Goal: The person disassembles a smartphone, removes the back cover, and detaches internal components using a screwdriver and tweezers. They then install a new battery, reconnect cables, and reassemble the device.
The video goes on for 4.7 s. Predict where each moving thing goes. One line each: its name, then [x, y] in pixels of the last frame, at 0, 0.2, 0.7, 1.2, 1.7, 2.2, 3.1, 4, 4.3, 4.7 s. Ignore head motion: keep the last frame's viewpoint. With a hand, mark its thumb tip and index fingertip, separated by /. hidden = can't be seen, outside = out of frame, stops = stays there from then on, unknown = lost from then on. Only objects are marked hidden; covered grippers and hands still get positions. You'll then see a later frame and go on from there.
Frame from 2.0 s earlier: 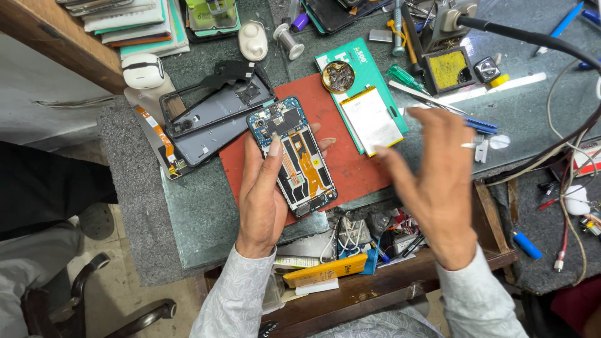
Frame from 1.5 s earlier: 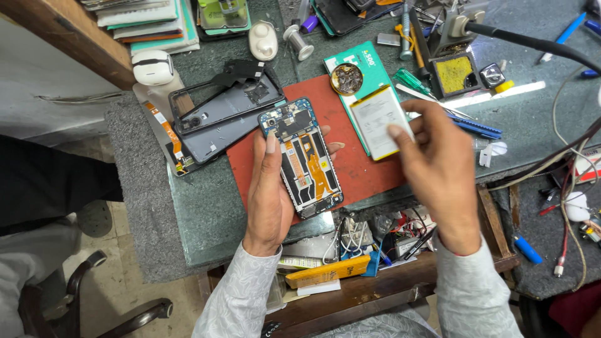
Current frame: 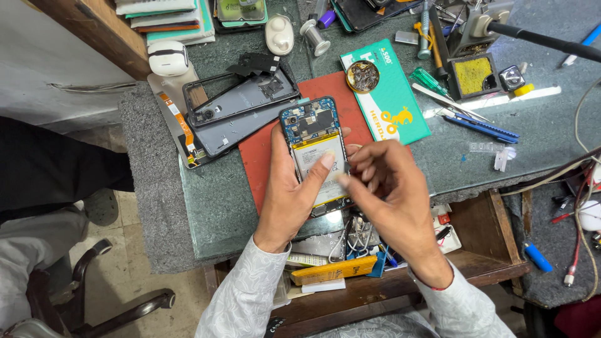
opened smartphone with blue circuit board: [316, 156] [319, 157] [319, 155] [319, 154] [317, 154] [317, 156] [315, 153] [322, 159] [326, 162] [327, 165]
white battery with yellow edges: [320, 170] [322, 171] [322, 171] [323, 169] [323, 169] [322, 171] [320, 166] [326, 172] [329, 176] [329, 179]
left hand: [330, 154]/[310, 113] [332, 157]/[312, 118] [332, 157]/[314, 121] [333, 155]/[315, 121] [300, 139]/[312, 117] [270, 140]/[309, 114] [266, 134]/[317, 110] [328, 145]/[320, 118] [333, 149]/[322, 119] [334, 154]/[323, 115]
right hand: [341, 180]/[357, 160] [357, 147]/[368, 118] [339, 129]/[339, 108] [335, 131]/[339, 106] [344, 131]/[349, 107] [313, 175]/[313, 162] [492, 149]/[517, 152] [420, 137]/[417, 114] [348, 144]/[350, 98] [343, 145]/[347, 107]

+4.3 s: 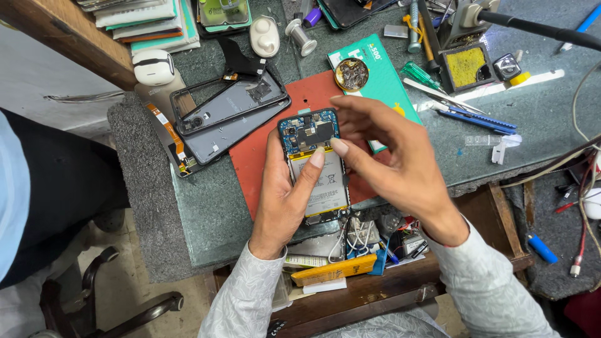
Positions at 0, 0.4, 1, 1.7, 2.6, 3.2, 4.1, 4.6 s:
opened smartphone with blue circuit board: [315, 166] [316, 169] [322, 168] [315, 162] [309, 118] [258, 163] [282, 173] [307, 170]
white battery with yellow edges: [318, 180] [319, 183] [326, 183] [324, 171] [327, 124] [271, 166] [297, 176] [318, 172]
red work mat: [320, 146] [320, 146] [320, 146] [320, 146] [320, 146] [322, 148] [324, 146] [305, 150]
left hand: [320, 153]/[309, 122] [321, 158]/[310, 118] [314, 152]/[310, 112] [314, 158]/[289, 110] [282, 198]/[269, 138] [249, 188]/[242, 166] [280, 197]/[270, 177] [307, 196]/[301, 181]
right hand: [335, 148]/[334, 101] [331, 148]/[332, 110] [341, 143]/[339, 110] [320, 213]/[349, 167] [352, 175]/[356, 120] [338, 224]/[334, 171] [379, 196]/[394, 143] [331, 203]/[329, 136]

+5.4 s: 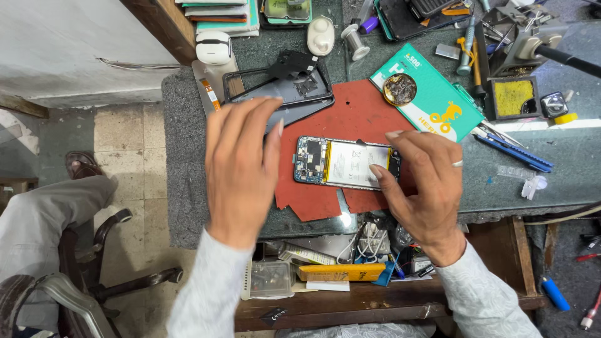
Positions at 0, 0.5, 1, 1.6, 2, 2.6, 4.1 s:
black hollow phone frame: [277, 87] [287, 84] [302, 79] [331, 182] [337, 186] [352, 161] [350, 160]
left hand: [279, 129]/[275, 103] [271, 113]/[286, 89] [283, 96]/[289, 72] [350, 165]/[352, 155] [344, 167]/[345, 153] [325, 201]/[313, 128] [332, 200]/[322, 179]
right hand: [374, 164]/[393, 133] [383, 162]/[398, 145] [387, 163]/[400, 145] [387, 226]/[386, 182] [377, 230]/[387, 179] [382, 196]/[383, 150] [346, 176]/[350, 170]

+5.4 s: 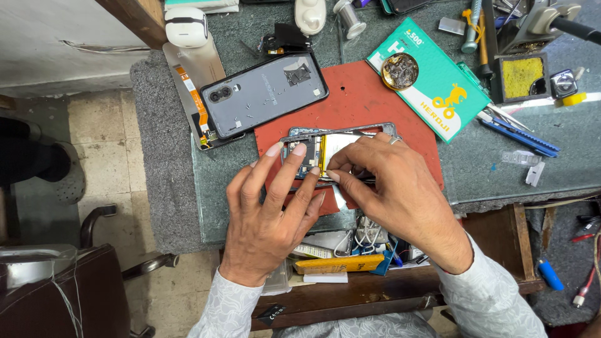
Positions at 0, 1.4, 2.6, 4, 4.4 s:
right hand: [334, 177]/[337, 169] [335, 177]/[338, 170] [333, 178]/[336, 170] [345, 178]/[349, 150] [364, 196]/[377, 119]

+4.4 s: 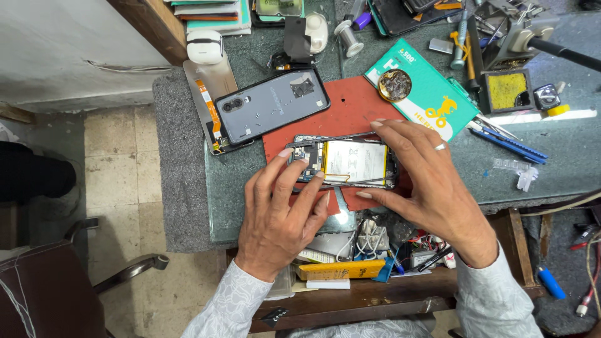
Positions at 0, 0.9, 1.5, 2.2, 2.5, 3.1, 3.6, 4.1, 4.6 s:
left hand: [327, 199]/[318, 178] [325, 198]/[319, 176] [324, 199]/[318, 175] [289, 145]/[273, 121] [273, 135]/[266, 111] [276, 157]/[274, 136] [282, 161]/[281, 139] stops

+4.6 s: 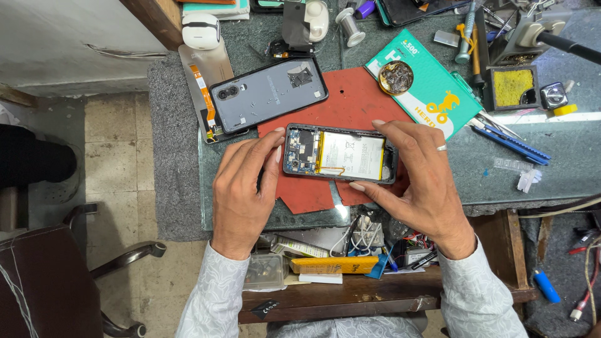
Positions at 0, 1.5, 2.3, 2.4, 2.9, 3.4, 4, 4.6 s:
black hollow phone frame: [340, 154] [338, 155] [337, 154] [338, 155] [428, 95] [445, 91] stops
left hand: [280, 155]/[279, 132] [319, 192]/[306, 161] [320, 182]/[316, 152] [320, 183]/[317, 149] [302, 179]/[275, 136] [315, 192]/[307, 165] [309, 187]/[304, 161] [313, 183]/[310, 163]
right hand: [358, 188]/[379, 126] [356, 191]/[372, 128] [355, 189]/[371, 129] [356, 189]/[373, 127] [427, 124]/[490, 95] [432, 162]/[435, 153] [521, 137]/[530, 119] [507, 169]/[518, 156]

